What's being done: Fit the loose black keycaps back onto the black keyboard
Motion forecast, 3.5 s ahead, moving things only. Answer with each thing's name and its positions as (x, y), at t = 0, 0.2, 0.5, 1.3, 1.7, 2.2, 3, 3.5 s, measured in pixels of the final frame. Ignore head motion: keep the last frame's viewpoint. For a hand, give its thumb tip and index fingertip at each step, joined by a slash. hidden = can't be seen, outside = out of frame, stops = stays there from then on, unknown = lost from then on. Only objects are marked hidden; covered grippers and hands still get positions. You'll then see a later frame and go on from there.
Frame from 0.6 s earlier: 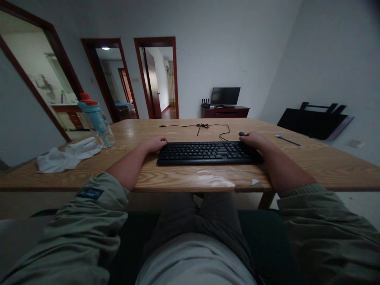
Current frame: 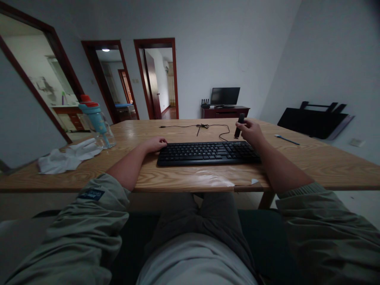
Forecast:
right hand: (236, 124)/(236, 125) (231, 127)/(233, 126) (229, 126)/(232, 126) (227, 129)/(234, 124) (227, 128)/(237, 123) (229, 129)/(235, 126) (229, 133)/(232, 137) (229, 132)/(232, 138)

